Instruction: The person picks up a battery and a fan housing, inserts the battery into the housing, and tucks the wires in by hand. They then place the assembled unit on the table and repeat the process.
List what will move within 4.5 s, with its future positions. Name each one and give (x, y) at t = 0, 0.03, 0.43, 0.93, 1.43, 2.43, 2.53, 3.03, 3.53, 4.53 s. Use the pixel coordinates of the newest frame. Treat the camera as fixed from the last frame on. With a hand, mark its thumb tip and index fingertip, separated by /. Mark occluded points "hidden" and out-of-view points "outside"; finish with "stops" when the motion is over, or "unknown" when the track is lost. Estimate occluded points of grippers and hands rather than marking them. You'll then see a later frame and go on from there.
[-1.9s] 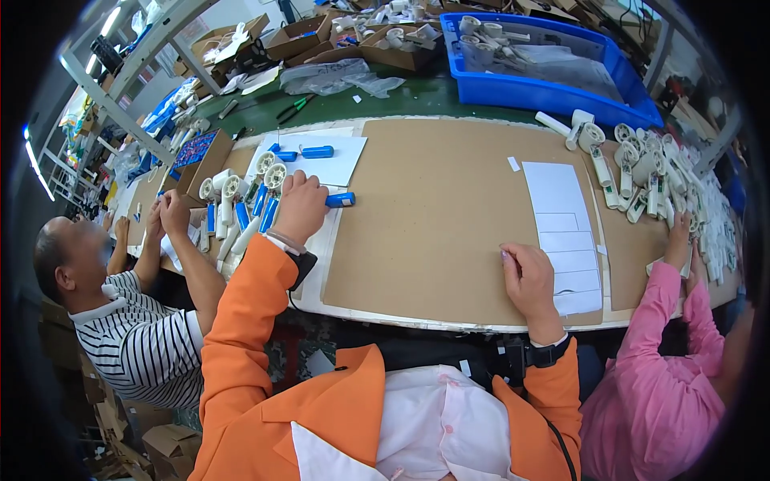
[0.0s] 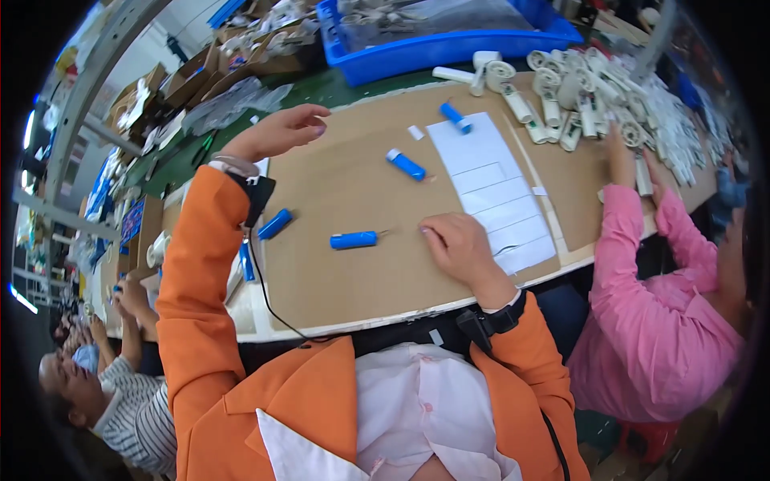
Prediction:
blue battery with wire: (354, 240) (354, 240) (354, 240) (377, 236) (408, 170) (462, 128) stops
blue battery with wire: (407, 165) (407, 165) (407, 165) (407, 165) (416, 152) (469, 108) stops
blue battery with wire: hidden hidden hidden hidden hidden (304, 148) (361, 145) (477, 119) stops
blue battery with wire: (276, 224) (276, 224) (276, 224) (265, 244) (241, 257) stops
white handheld fan housing: (508, 90) (508, 90) (508, 90) (508, 90) (508, 90) (508, 90) (508, 90) (508, 90) (519, 94) (464, 131)
left hand: (327, 129)/(330, 112) (314, 136)/(319, 118) (273, 238)/(274, 199) (255, 251)/(259, 223) (213, 204)/(208, 191) (307, 164)/(297, 140) (368, 162)/(352, 137) (405, 147)/(406, 127) (316, 164)/(324, 144) (335, 164)/(339, 146)
right hand: (428, 230)/(427, 227) (427, 231)/(426, 228) (397, 278)/(372, 260) (392, 250)/(381, 226) (412, 179)/(414, 164) (422, 151)/(422, 135) (416, 169)/(414, 157) (429, 146)/(431, 131) (507, 108)/(510, 95) (465, 170)/(473, 134)

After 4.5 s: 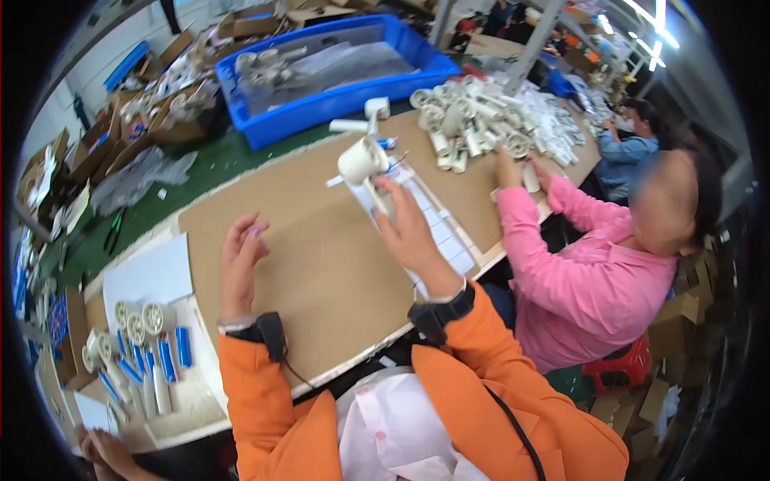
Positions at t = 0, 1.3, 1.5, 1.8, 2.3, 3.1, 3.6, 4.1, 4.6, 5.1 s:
white handheld fan housing: (368, 179) (320, 269) (321, 272) (320, 271) (320, 274) (320, 277) (319, 276) (322, 276) (321, 281) (320, 293)
left hand: (255, 233)/(254, 214) (313, 260)/(303, 231) (313, 265)/(304, 233) (315, 267)/(302, 235) (311, 271)/(295, 228) (324, 297)/(293, 224) (313, 301)/(291, 233) (318, 283)/(304, 229) (321, 286)/(309, 234) (299, 253)/(271, 218)
right hand: (376, 213)/(378, 180) (330, 328)/(324, 304) (347, 296)/(349, 269) (343, 297)/(344, 270) (337, 316)/(339, 277) (340, 322)/(339, 280) (342, 314)/(342, 279) (341, 322)/(342, 282) (371, 230)/(368, 215) (370, 185)/(377, 173)

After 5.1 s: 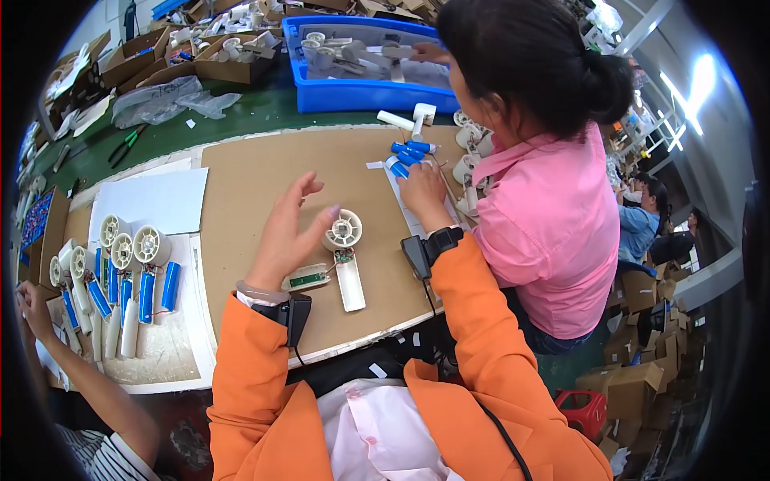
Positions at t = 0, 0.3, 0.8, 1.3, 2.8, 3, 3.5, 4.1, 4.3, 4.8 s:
blue battery with wire: (398, 168) (379, 211) (389, 229) (371, 221) (355, 224) (348, 226) (340, 212) (391, 242) (390, 247) (391, 270)
left hand: (337, 217)/(315, 176) (318, 198)/(318, 184) (389, 230)/(403, 225) (375, 223)/(381, 211) (346, 223)/(358, 206) (339, 220)/(349, 199) (338, 209)/(347, 184) (385, 235)/(389, 207) (384, 241)/(391, 212) (391, 263)/(399, 240)
right hand: (402, 180)/(412, 171) (391, 223)/(398, 205) (424, 232)/(435, 212) (387, 250)/(389, 238) (377, 242)/(379, 242) (380, 245)/(385, 244) (398, 307)/(399, 305) (400, 284)/(421, 257) (399, 282)/(416, 254) (390, 298)/(393, 235)

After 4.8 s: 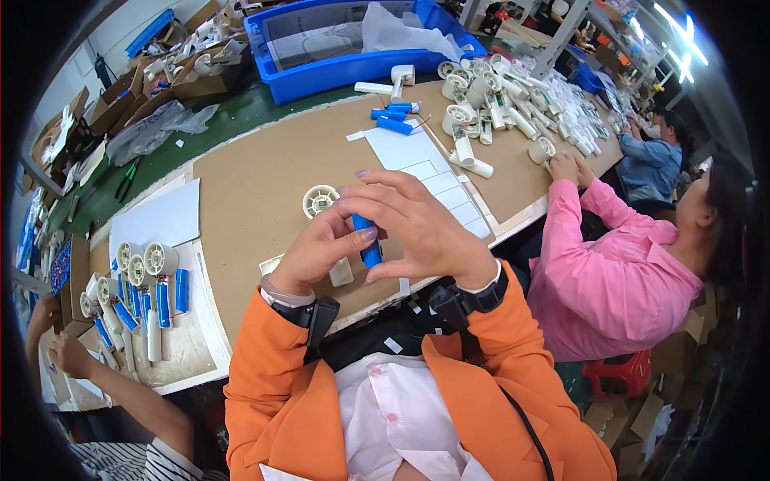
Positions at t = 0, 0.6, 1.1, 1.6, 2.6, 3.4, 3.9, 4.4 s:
blue battery with wire: (367, 239) (367, 234) (366, 255) (353, 254) (344, 258) stops
left hand: (370, 232)/(380, 207) (373, 221)/(386, 202) (334, 234)/(330, 177) (328, 232)/(331, 179) (327, 234)/(329, 183) (345, 246)/(334, 181) stops
right hand: (373, 268)/(355, 203) (376, 261)/(368, 199) (378, 283)/(359, 229) (369, 281)/(347, 230) (360, 282)/(339, 236) (357, 282)/(343, 228) (358, 303)/(347, 279) (376, 246)/(369, 231)

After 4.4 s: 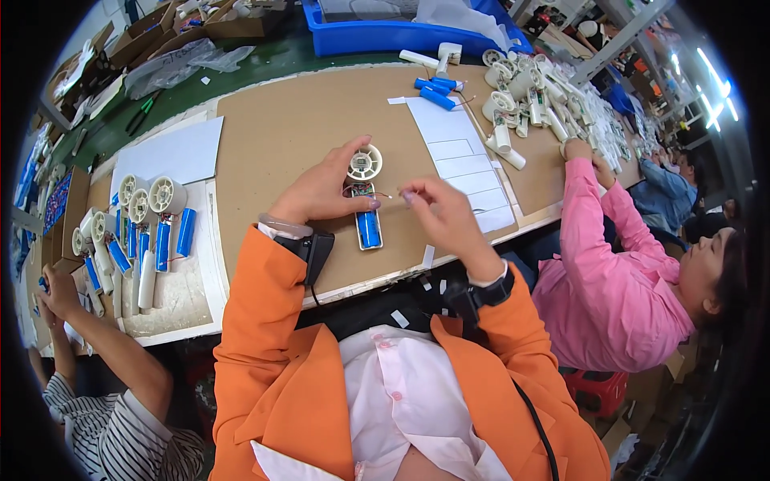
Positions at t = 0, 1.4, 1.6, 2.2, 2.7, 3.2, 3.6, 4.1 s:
right hand: (404, 212)/(400, 196) (386, 186)/(385, 192) (384, 190)/(384, 191) (385, 188)/(385, 185) (380, 189)/(379, 187) stops

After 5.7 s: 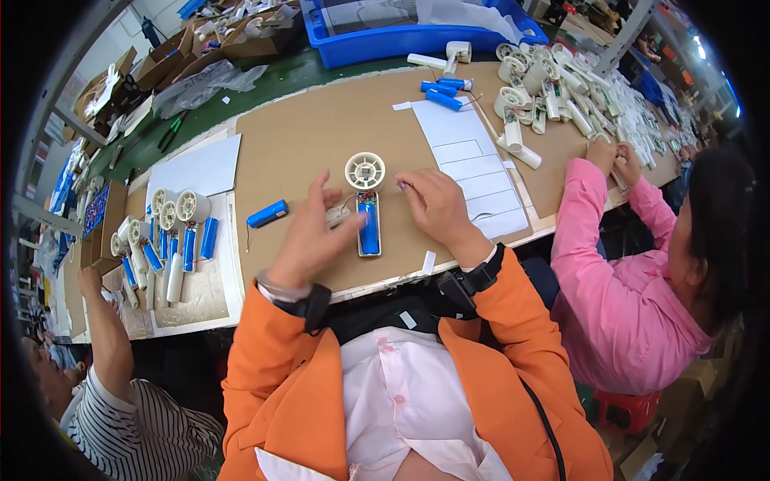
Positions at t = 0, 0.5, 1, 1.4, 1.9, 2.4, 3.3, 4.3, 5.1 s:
blue battery with wire: (368, 226) (364, 221) (218, 261) (188, 240) (185, 233) hidden hidden hidden hidden
blue battery with wire: (267, 214) (267, 214) (267, 214) (267, 214) (267, 214) (267, 214) (403, 196) (453, 118) (453, 118)
white handheld fan housing: (366, 197) (366, 202) (211, 244) (186, 225) (181, 219) (188, 214) stops
white handheld fan housing: (511, 117) (511, 117) (511, 117) (511, 117) (511, 117) (511, 117) (511, 117) (523, 120) (389, 159)
left hand: (357, 221)/(324, 174) (366, 235)/(349, 193) (226, 264)/(202, 240) (196, 238)/(181, 224) (196, 228)/(177, 211) (210, 214)/(185, 190) (377, 182)/(379, 172) (360, 181)/(362, 164) (357, 191)/(360, 172)
right hand: (406, 187)/(403, 177) (408, 192)/(402, 186) (404, 197)/(397, 193) (404, 197)/(397, 192) (401, 200)/(396, 196) (399, 201)/(393, 197) (407, 205)/(410, 189) (508, 140)/(508, 125) (398, 193)/(411, 152)

